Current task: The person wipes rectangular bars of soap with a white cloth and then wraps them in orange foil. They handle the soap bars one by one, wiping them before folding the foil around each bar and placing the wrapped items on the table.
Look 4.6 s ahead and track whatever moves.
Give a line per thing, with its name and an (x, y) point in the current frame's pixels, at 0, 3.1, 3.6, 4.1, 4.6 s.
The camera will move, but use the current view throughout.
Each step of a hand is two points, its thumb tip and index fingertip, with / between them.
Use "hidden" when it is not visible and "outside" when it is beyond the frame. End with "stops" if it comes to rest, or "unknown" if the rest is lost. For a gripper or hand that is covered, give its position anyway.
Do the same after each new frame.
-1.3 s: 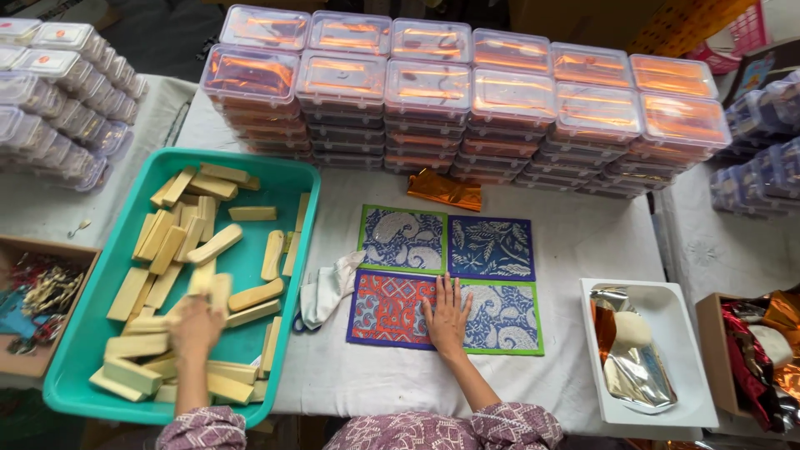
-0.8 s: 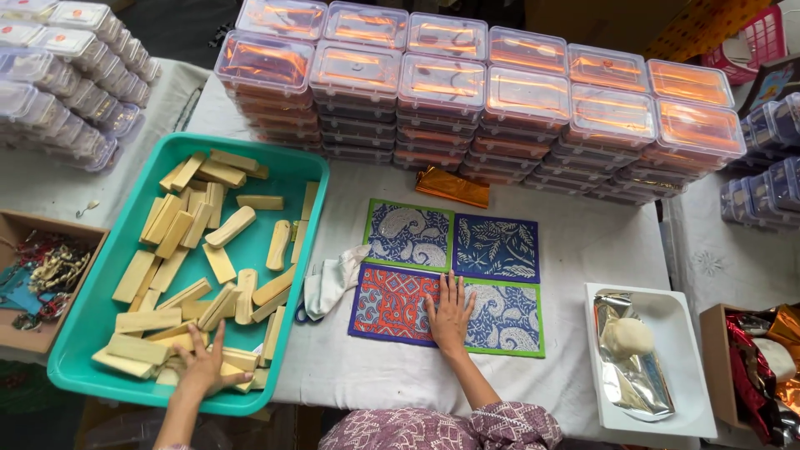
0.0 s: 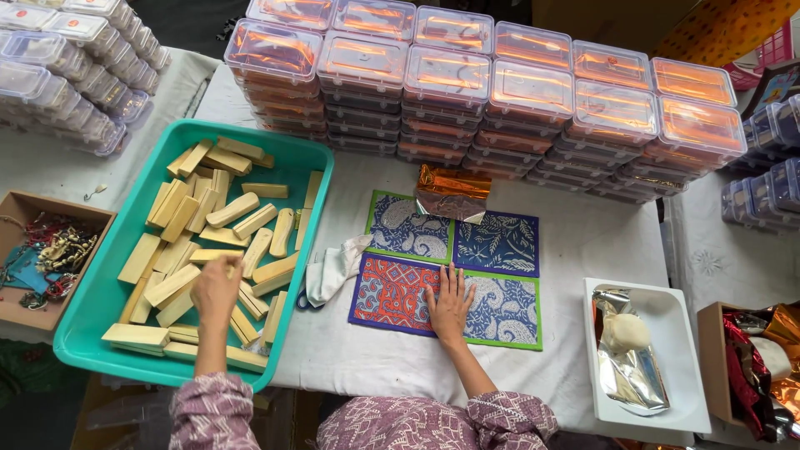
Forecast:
pale yellow soap bar: hidden hidden (260, 294) (448, 281) (455, 284)
pale yellow soap bar: hidden hidden hidden (439, 280) (457, 263)
left hand: (244, 267)/(232, 261) (274, 304)/(274, 287) (267, 298)/(260, 281) (439, 294)/(432, 268) (377, 274)/(364, 254)

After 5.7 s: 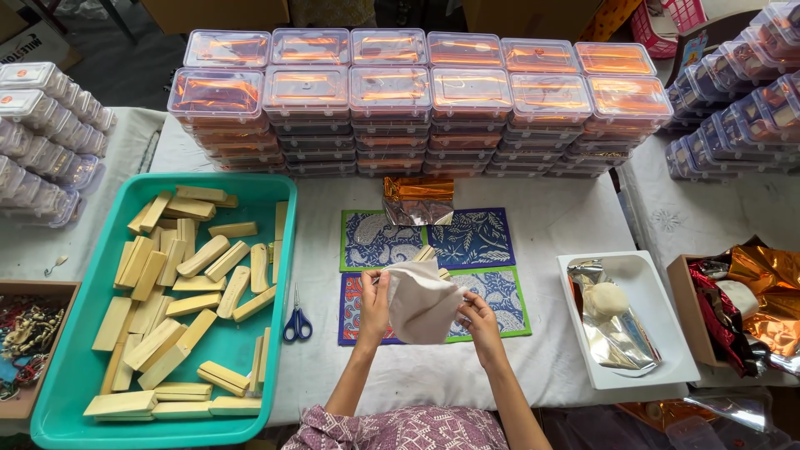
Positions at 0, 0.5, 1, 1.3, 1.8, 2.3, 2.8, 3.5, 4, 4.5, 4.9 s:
white cloth: (422, 301) (429, 288) (432, 304) (451, 305) (413, 294) (402, 289) (439, 289) (464, 299) (467, 291) (455, 296) (450, 291)
pale yellow soap bar: (427, 280) (427, 280) (427, 280) (427, 280) hidden hidden hidden (437, 301) (406, 275) (418, 270) (445, 312)
left hand: (383, 274)/(387, 274) (391, 261)/(398, 259) (404, 281)/(404, 281) (449, 330)/(450, 314) (397, 328)/(398, 319) (400, 332)/(402, 324) (412, 302)/(410, 275) (431, 306)/(438, 288) (407, 285)/(401, 282) (417, 283)/(407, 278) (452, 326)/(444, 312)
right hand: (461, 303)/(459, 291) (462, 302)/(435, 301) (476, 291)/(439, 281) (472, 298)/(453, 293) (423, 300)/(420, 280) (415, 296)/(416, 276) (454, 293)/(451, 286) (470, 307)/(454, 299) (502, 281)/(477, 264) (473, 277)/(447, 263) (465, 278)/(446, 275)

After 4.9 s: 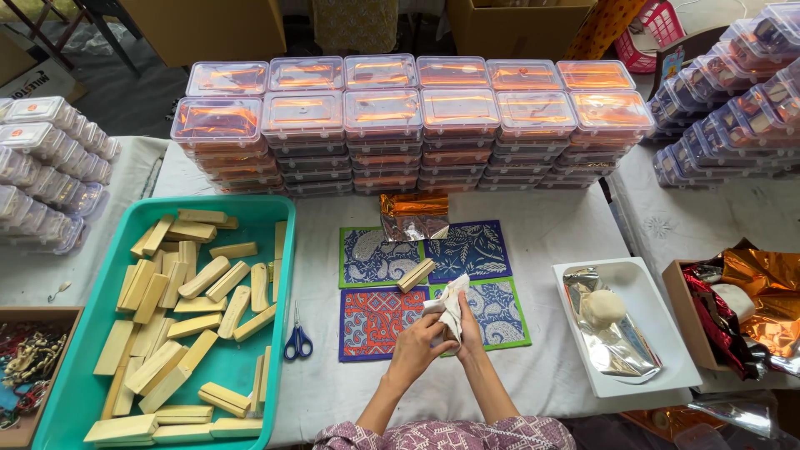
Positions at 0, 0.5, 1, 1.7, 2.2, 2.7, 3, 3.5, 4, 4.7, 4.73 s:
white cloth: (449, 306) (431, 317) (464, 311) (425, 322) (455, 314) (424, 331) (435, 318) (434, 318) (435, 330) (449, 320) (448, 320)
pale yellow soap bar: (444, 328) (422, 296) (451, 327) (434, 293) (433, 318) (421, 296) (419, 308) (436, 323) (417, 310) (447, 328) (447, 328)
left hand: (451, 342)/(443, 328) (425, 326)/(415, 286) (444, 336)/(443, 317) (429, 333)/(410, 298) (426, 323)/(422, 302) (423, 328)/(399, 292) (415, 317)/(406, 289) (438, 338)/(407, 293) (416, 321)/(401, 290) (442, 342)/(422, 305) (440, 342)/(418, 303)
right hand: (463, 293)/(444, 291) (436, 300)/(423, 300) (483, 297)/(467, 297) (443, 299)/(435, 292) (461, 298)/(452, 298) (432, 308)/(423, 302) (444, 302)/(434, 304) (449, 301)/(439, 299) (445, 306)/(431, 308) (465, 302)/(445, 296) (464, 303)/(444, 297)

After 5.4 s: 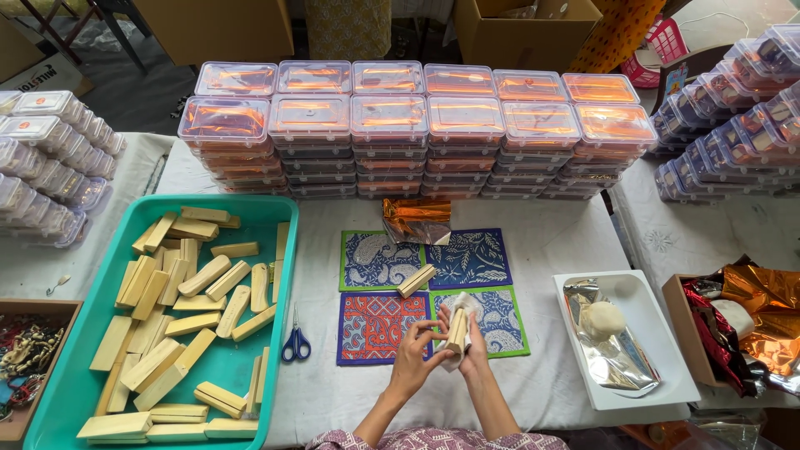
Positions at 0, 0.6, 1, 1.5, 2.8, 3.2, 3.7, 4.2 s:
white cloth: (460, 323) (447, 344) (462, 321) (456, 321) (463, 321) (472, 313) (453, 318) (433, 335)
pale yellow soap bar: (458, 330) (438, 327) (395, 300) (459, 333) (441, 289) (433, 298) stops
pale yellow soap bar: (416, 280) (416, 280) (416, 280) (416, 280) (419, 281) (410, 281) (446, 326) (435, 301)
left hand: (452, 355)/(444, 337) (436, 332)/(416, 301) (389, 300)/(380, 290) (449, 352)/(448, 334) (409, 305)/(406, 284) (403, 293)/(390, 278) (452, 350)/(450, 331) (435, 338)/(420, 301)
right hand: (475, 311)/(448, 304) (451, 315)/(432, 316) (479, 312)/(461, 299) (484, 308)/(463, 303) (444, 315)/(441, 297) (505, 304)/(482, 292) (473, 307)/(460, 299) (447, 312)/(437, 301)

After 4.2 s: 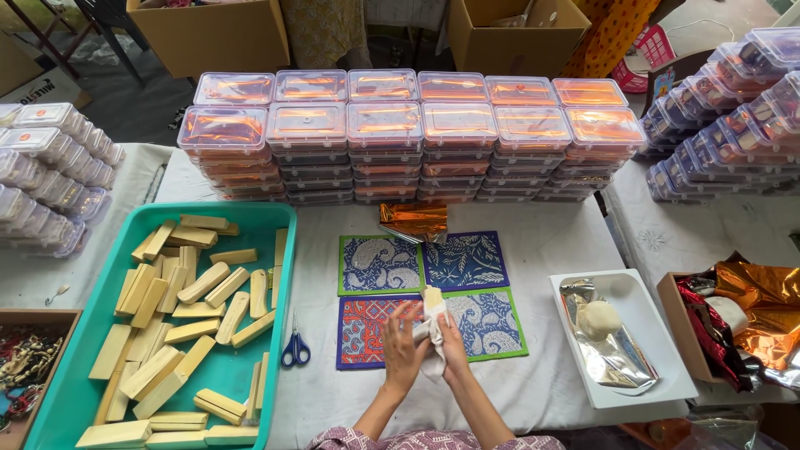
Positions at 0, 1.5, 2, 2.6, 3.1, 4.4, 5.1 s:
white cloth: (430, 337) (450, 336) (433, 339) (459, 323) (426, 341) (370, 319) (417, 328)
pale yellow soap bar: (432, 302) (432, 328) (437, 301) (445, 334) (421, 302) (413, 312) (413, 312)
left hand: (433, 339)/(417, 302) (426, 331)/(427, 314) (436, 341)/(418, 304) (429, 336)/(431, 322) (427, 342)/(400, 298) (369, 310)/(366, 298) (381, 326)/(370, 306)
right hand: (444, 314)/(434, 304) (454, 314)/(445, 313) (447, 314)/(437, 308) (465, 309)/(456, 307) (431, 316)/(426, 304) (428, 318)/(403, 307) (417, 331)/(428, 300)

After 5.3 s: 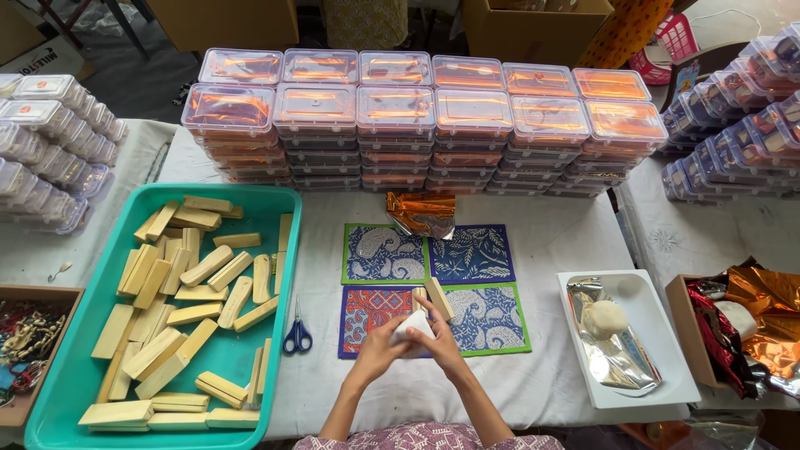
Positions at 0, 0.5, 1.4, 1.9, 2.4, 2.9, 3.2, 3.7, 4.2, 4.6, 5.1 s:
white cloth: (412, 329) (253, 303) (244, 320) stops
pale yellow soap bar: (419, 299) (419, 299) (423, 309) (414, 307) (423, 300) (425, 300) (430, 297) (444, 304) (433, 304) (438, 300) (437, 298)
left hand: (408, 341)/(404, 311) (261, 303)/(230, 294) (419, 314)/(416, 301) (416, 324)/(413, 313) (421, 305)/(411, 291) (430, 309)/(417, 291) (434, 305)/(412, 284) (427, 316)/(434, 290) (421, 318)/(424, 298) stops
right hand: (411, 330)/(419, 295) (429, 324)/(434, 303) (431, 315)/(432, 291) (449, 317)/(451, 299) (444, 310)/(454, 292) (436, 312)/(440, 294) (441, 313)/(447, 295) (445, 320)/(452, 294) (441, 314)/(438, 295) stops

